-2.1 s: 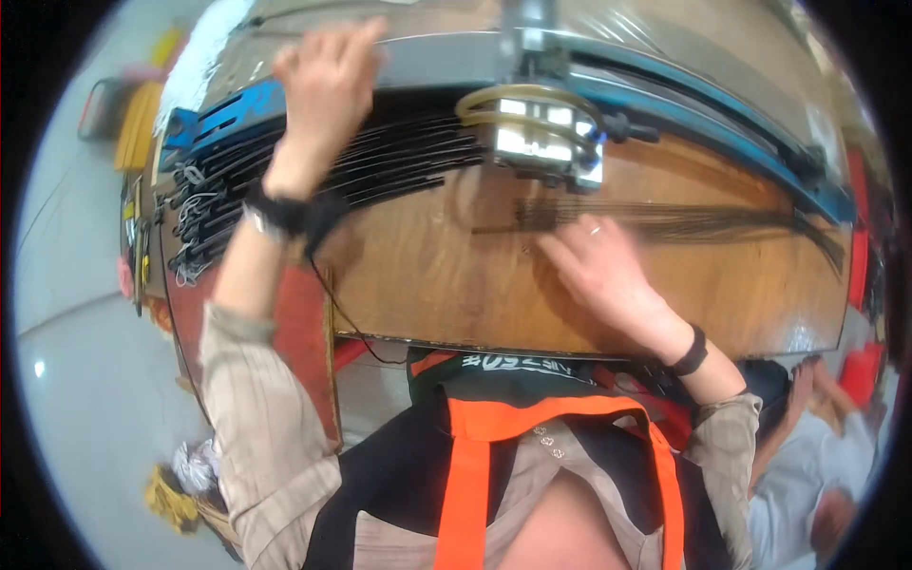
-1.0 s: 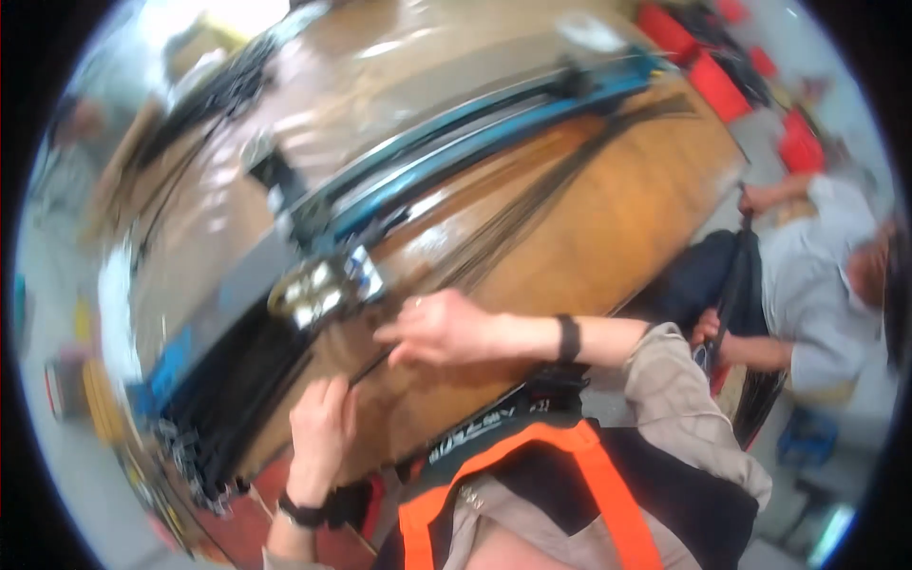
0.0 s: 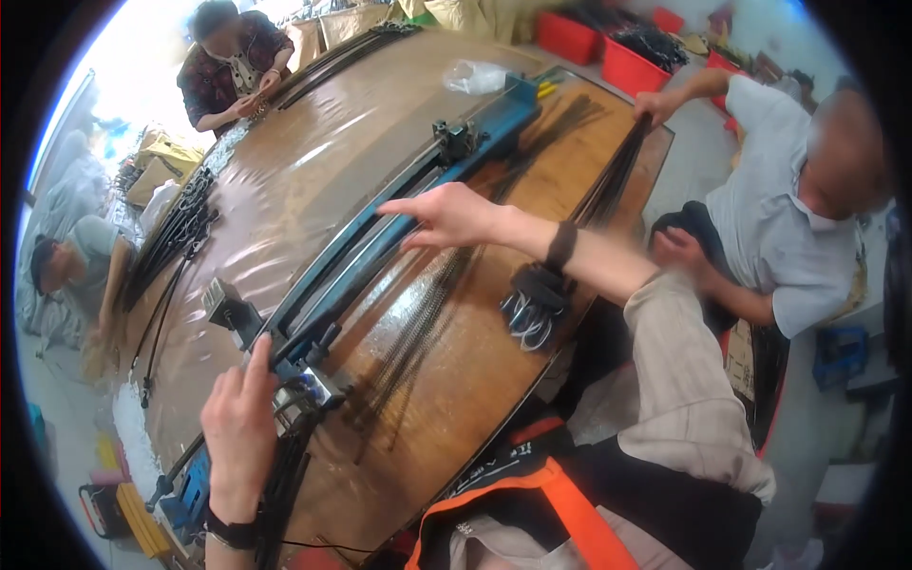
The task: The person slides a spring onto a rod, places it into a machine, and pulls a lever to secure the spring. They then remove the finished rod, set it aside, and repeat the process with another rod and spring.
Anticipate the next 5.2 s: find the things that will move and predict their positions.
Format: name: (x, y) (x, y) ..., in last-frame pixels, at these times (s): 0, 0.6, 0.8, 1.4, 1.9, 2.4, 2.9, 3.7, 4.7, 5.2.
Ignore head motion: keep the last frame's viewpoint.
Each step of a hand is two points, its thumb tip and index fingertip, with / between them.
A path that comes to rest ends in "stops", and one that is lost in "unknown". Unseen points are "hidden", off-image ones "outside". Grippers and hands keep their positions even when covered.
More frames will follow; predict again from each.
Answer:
black rod with end cap: (228, 406) (271, 479) (278, 495) (263, 488) (166, 483) (197, 497) (211, 466) (208, 428) (214, 422) (203, 405)
long thin coil spring: (406, 228) (393, 274) (358, 330) (337, 349) (231, 274) (124, 327) (289, 288) (361, 226) (338, 245) hidden
left hand: (249, 387)/(249, 342) (286, 457)/(277, 419) (287, 486)/(274, 451) (262, 477)/(248, 443) (157, 492)/(146, 480) (187, 503)/(176, 495) (207, 460)/(198, 448) (246, 354)/(246, 351) (244, 363)/(242, 372) (234, 361)/(232, 360)
right hand: (402, 241)/(376, 208) (355, 320)/(317, 300) (344, 370)/(310, 350) (319, 378)/(293, 364) (245, 326)/(241, 322) (220, 363)/(217, 360) (369, 200)/(363, 201) (419, 161)/(419, 157) (381, 324)/(360, 317) (366, 328)/(365, 323)

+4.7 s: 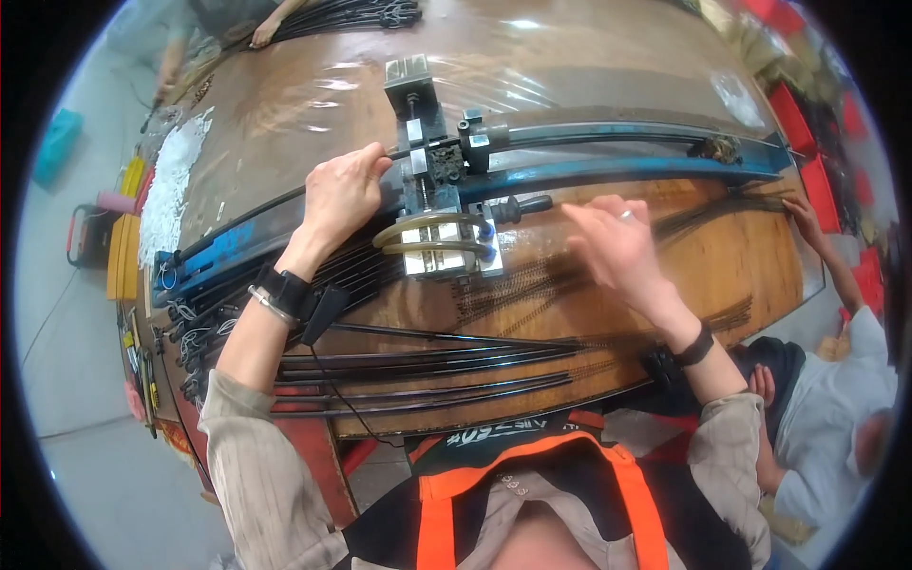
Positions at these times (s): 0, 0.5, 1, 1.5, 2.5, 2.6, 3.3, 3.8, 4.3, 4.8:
black rod with end cap: (282, 198) (282, 175) (296, 112) stops
black rod with end cap: (399, 333) (399, 333) (390, 316) (391, 287) (204, 250) (205, 248) (263, 207) (269, 205) (284, 201) (273, 167)
long thin coil spring: (648, 332) (648, 332) (650, 332) (679, 310) (315, 55) (396, 89) (582, 131) (556, 136) (592, 131) hidden
left hand: (386, 159)/(374, 167) (374, 150)/(371, 147) (451, 333)/(477, 307) (441, 297)/(487, 265) (203, 248)/(196, 223) (209, 244)/(202, 218) (393, 156)/(378, 163) (391, 163)/(377, 166) (381, 163)/(369, 169) (329, 156)/(321, 156)
right hand: (575, 232)/(568, 211) (550, 222)/(549, 216) (553, 326)/(555, 316) (630, 306)/(636, 282) (409, 134)/(415, 131) (484, 114)/(484, 114) (680, 128)/(684, 125) (639, 151)/(631, 126) (563, 215)/(550, 193) (558, 300)/(554, 286)

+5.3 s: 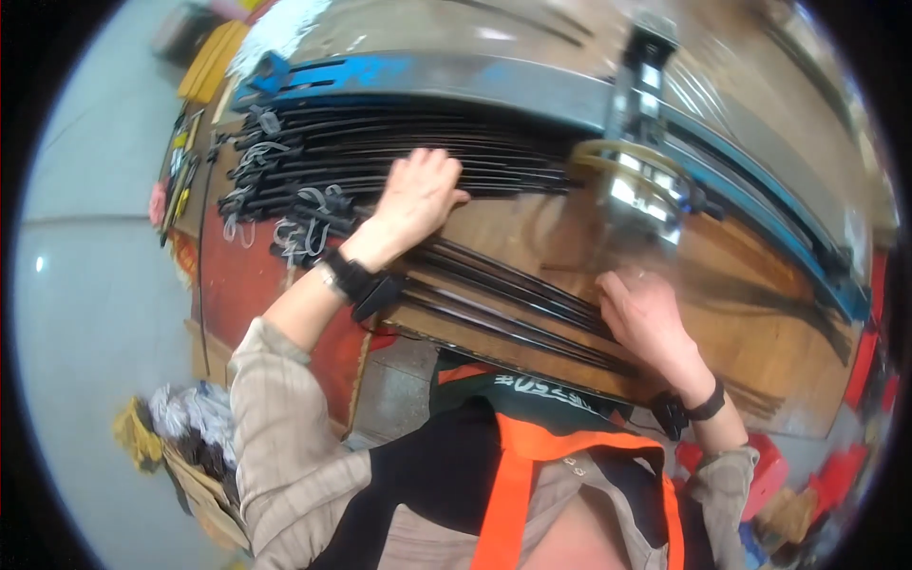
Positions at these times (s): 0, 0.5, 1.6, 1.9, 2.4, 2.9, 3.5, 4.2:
black rod with end cap: (413, 192) (387, 206) (599, 167) (658, 106) (644, 98) (573, 121) outside (342, 67)
long thin coil spring: (720, 302) (720, 288) (768, 298) (776, 251) (796, 286) (790, 279) (708, 64) outside
left hand: (459, 193)/(449, 179) (468, 210)/(509, 188) (612, 199)/(642, 192) (682, 151)/(729, 152) (652, 129)/(699, 129) (566, 136)/(625, 122) (394, 5)/outside (370, 54)/(370, 28)
right hand: (613, 295)/(610, 286) (593, 265)/(593, 249) (699, 262)/(731, 236) (762, 241)/(780, 229) (757, 249)/(778, 226) (740, 231)/(752, 210) (754, 220)/(760, 199) (635, 79)/(634, 78)

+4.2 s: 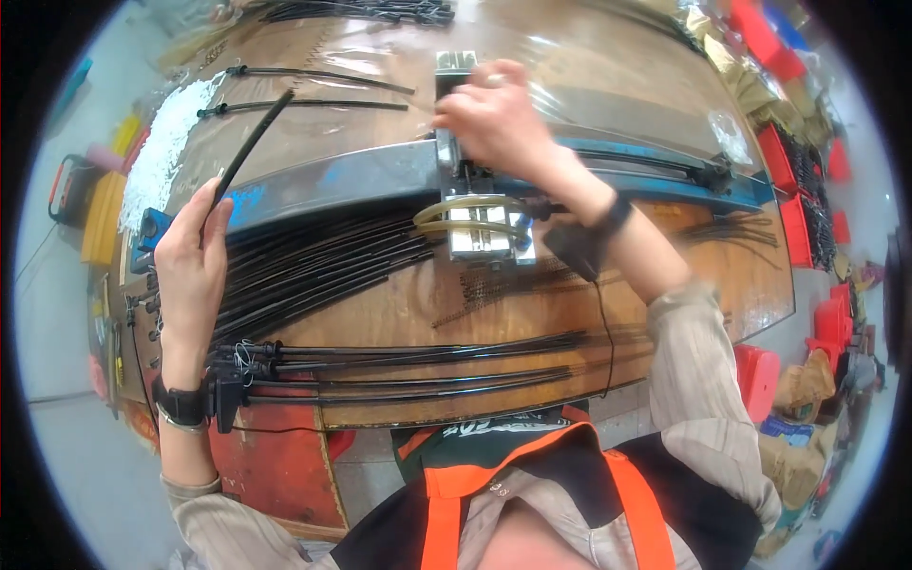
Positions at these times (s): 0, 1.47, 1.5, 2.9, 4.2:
black rod with end cap: (204, 225) (292, 176) (292, 173) hidden (312, 108)
black rod with end cap: hidden hidden hidden (287, 321) (373, 347)
long thin coil spring: (385, 21) (604, 144) (604, 144) hidden hidden
long thin coil spring: hidden hidden hidden (587, 272) (623, 289)
left hand: (222, 205)/(215, 179) (406, 144)/(392, 151) (407, 143)/(393, 150) (350, 300)/(337, 296) (421, 337)/(429, 323)
right hand: (451, 122)/(450, 121) (607, 217)/(602, 195) (603, 219)/(599, 197) (457, 313)/(443, 306) (484, 332)/(461, 293)

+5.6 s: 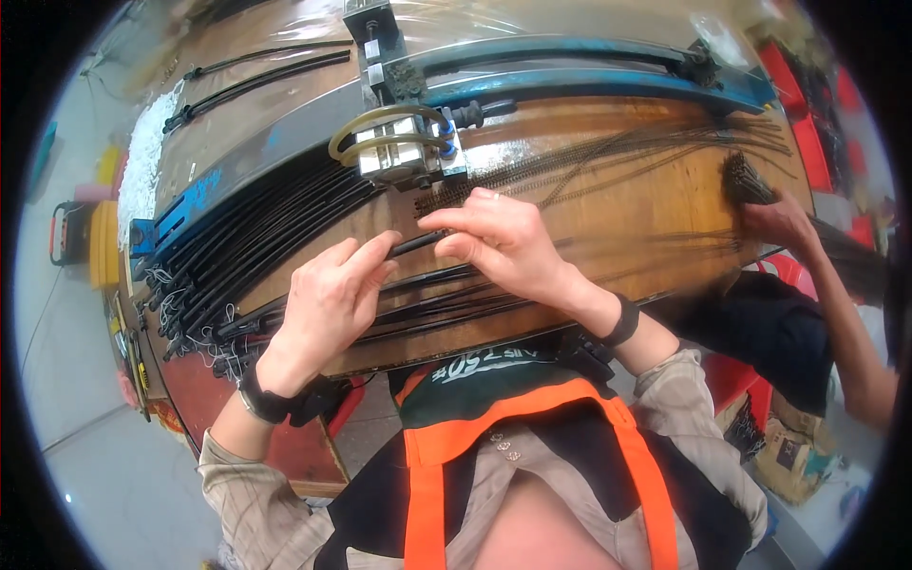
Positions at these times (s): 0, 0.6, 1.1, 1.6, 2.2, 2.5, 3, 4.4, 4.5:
black rod with end cap: (328, 282) (263, 143) (258, 108) (251, 176) (171, 187) (160, 169) (185, 220) (234, 154) (234, 154)
long thin coil spring: (570, 178) (589, 87) (578, 50) (579, 82) (424, 10) outside (217, 7) (566, 58) (567, 54)
left hand: (387, 265)/(394, 237) (310, 125)/(341, 69) (319, 77)/(356, 24) (301, 159)/(327, 103) (191, 162)/(193, 119) (143, 167)/(136, 131) (176, 208)/(167, 178) (367, 77)/(352, 89) (367, 78)/(354, 91)
right hand: (442, 246)/(426, 212) (562, 91)/(570, 64) (574, 78)/(582, 56) (456, 104)/(447, 60) (549, 88)/(541, 66) (408, 42)/(401, 32) (349, 75)/(353, 66) (675, 57)/(672, 50) (675, 57)/(672, 50)

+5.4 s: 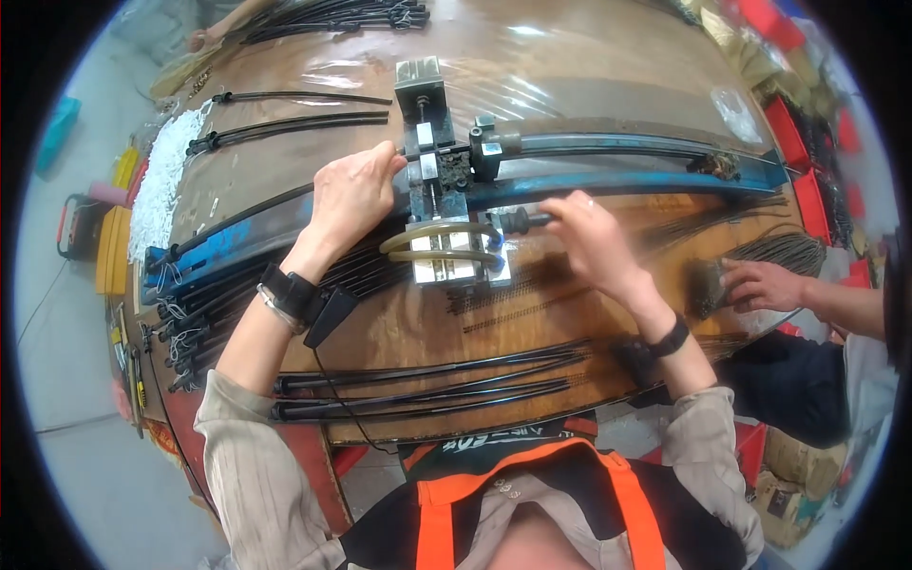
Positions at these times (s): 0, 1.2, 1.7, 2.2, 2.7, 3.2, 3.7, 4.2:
black rod with end cap: (285, 198) (294, 137) stops
black rod with end cap: hidden (300, 334) (339, 345) (383, 337) (384, 190) (331, 216) (211, 230) (169, 270)
long thin coil spring: hidden (613, 267) (616, 272) (636, 279) (642, 186) (631, 210) (483, 83) (456, 39)
left hand: (399, 157)/(384, 165) (388, 300)/(374, 298) (425, 333)/(416, 330) (440, 328)/(447, 318) (436, 186)/(503, 149) (357, 223)/(398, 186) (228, 223)/(229, 191) (174, 264)/(165, 239)
right hand: (561, 231)/(546, 208) (472, 290)/(471, 278) (488, 307)/(479, 296) (514, 310)/(510, 280) (602, 176)/(623, 154) (523, 228)/(542, 172) (567, 171)/(564, 155) (401, 123)/(399, 113)

